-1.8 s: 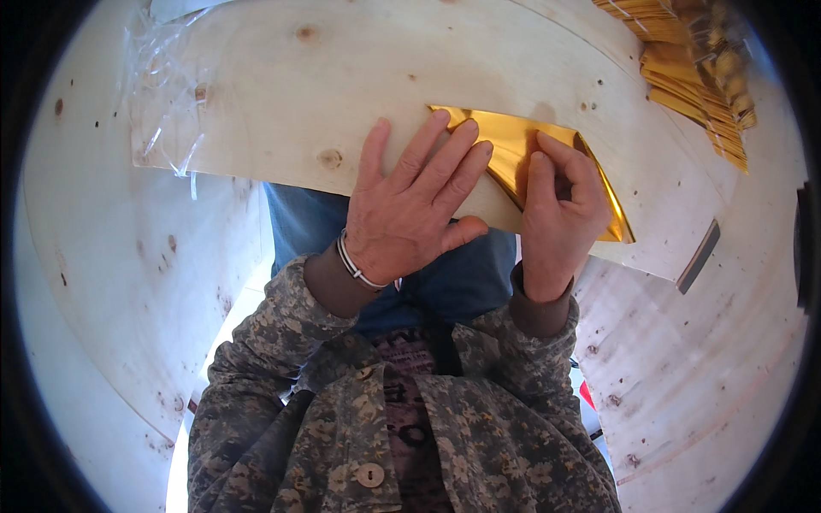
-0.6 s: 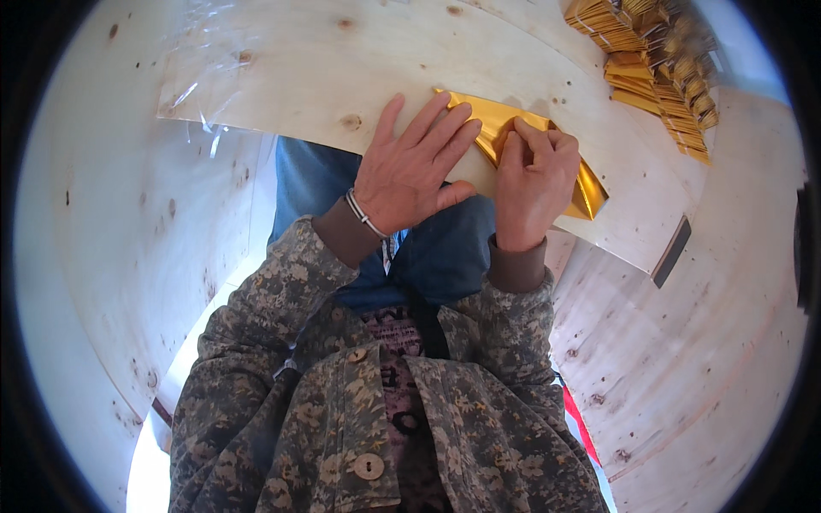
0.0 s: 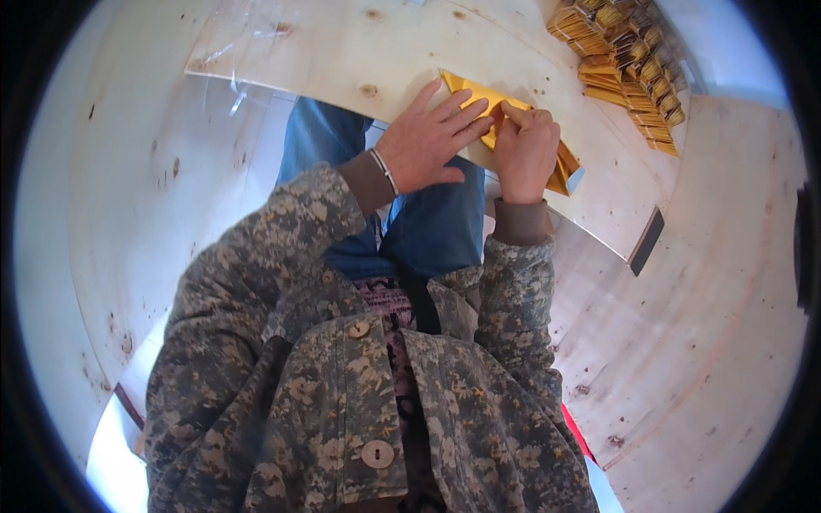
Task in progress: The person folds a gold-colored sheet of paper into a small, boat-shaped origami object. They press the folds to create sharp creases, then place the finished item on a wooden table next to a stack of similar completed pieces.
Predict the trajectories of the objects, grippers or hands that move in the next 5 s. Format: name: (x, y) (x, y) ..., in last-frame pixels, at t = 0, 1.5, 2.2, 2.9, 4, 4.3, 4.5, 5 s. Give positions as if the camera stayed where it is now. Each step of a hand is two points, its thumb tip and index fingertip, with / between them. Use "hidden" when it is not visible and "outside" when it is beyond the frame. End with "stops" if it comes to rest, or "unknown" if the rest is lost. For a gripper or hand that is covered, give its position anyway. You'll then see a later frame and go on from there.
left hand: (460, 178)/(491, 121) (479, 168)/(496, 115) (461, 118)/(432, 51) (467, 127)/(455, 69) (447, 188)/(479, 164) (443, 187)/(477, 163) (449, 188)/(490, 162) (470, 189)/(493, 139)
right hand: (506, 118)/(504, 108) (501, 119)/(507, 102) (497, 118)/(506, 102) (495, 120)/(503, 102) (504, 123)/(501, 103) (503, 129)/(504, 108) (553, 157)/(562, 143) (553, 149)/(552, 151)

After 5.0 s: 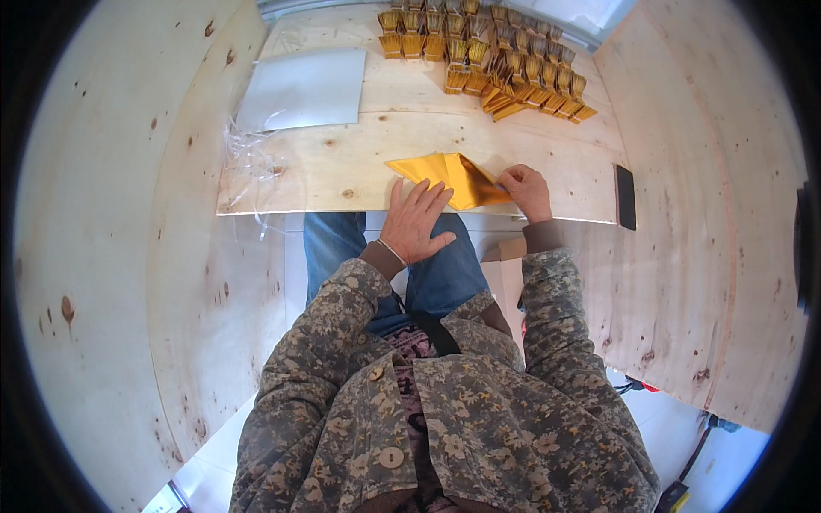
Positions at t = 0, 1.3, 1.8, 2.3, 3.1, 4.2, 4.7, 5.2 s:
gold foil paper sheet: (452, 177) (440, 174) (447, 182) (447, 190) (437, 196) (443, 185) stops
left hand: (451, 236)/(447, 191) (414, 180)/(420, 166) (429, 206)/(441, 173) (428, 219)/(435, 186) (425, 226)/(432, 176) (422, 192)/(413, 192) (426, 183)/(418, 173) (426, 193)/(426, 182)
right hand: (500, 175)/(503, 178) (483, 180)/(480, 177) (477, 195)/(473, 191) (475, 208)/(472, 207) (462, 205)/(467, 205) (474, 190)/(477, 191) (470, 182)/(473, 177) (465, 193)/(464, 182)

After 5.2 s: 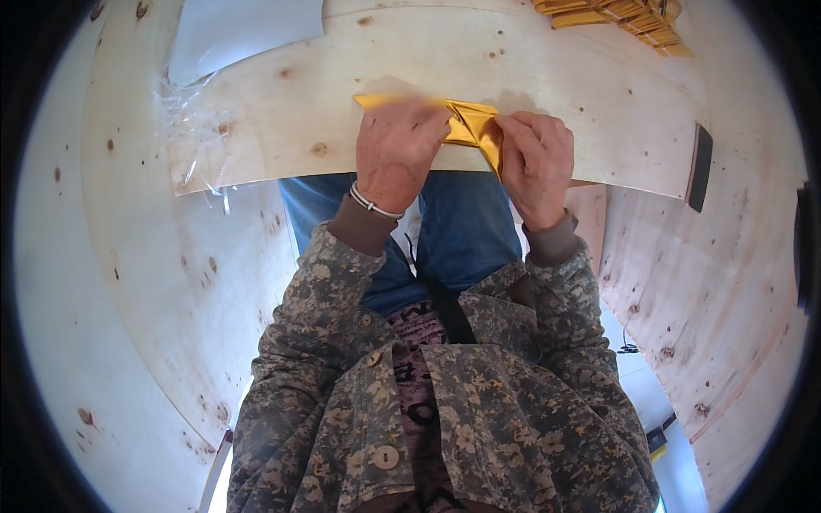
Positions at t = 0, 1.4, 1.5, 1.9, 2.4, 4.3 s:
left hand: (442, 132)/(442, 116) (446, 145)/(458, 104) (446, 145)/(458, 105) (447, 144)/(452, 112) (443, 145)/(450, 113) (447, 154)/(448, 122)
right hand: (501, 134)/(502, 119) (494, 141)/(491, 118) (493, 142)/(490, 119) (484, 149)/(489, 120) (482, 148)/(485, 122) (484, 157)/(484, 131)

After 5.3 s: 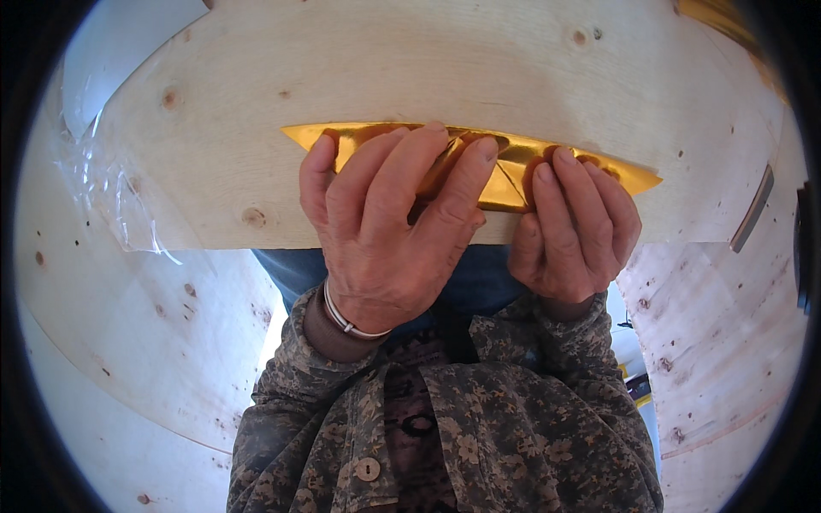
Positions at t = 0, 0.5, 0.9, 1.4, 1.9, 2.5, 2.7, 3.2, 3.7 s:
gold foil paper sheet: (495, 172) (496, 171) (497, 171) (496, 167) (497, 169) (495, 167) (494, 164) (497, 143) (505, 131)
left hand: (472, 205)/(470, 147) (474, 204)/(473, 147) (476, 202)/(473, 145) (465, 195)/(477, 150) (474, 202)/(475, 144) (473, 197)/(470, 138) (466, 196)/(470, 137) (470, 171)/(482, 119) (478, 156)/(481, 98)
right hand: (528, 207)/(534, 164) (526, 205)/(531, 164) (526, 205)/(532, 164) (525, 200)/(530, 160) (526, 202)/(530, 162) (525, 201)/(530, 161) (525, 197)/(531, 156) (500, 207)/(534, 133) (492, 206)/(534, 123)

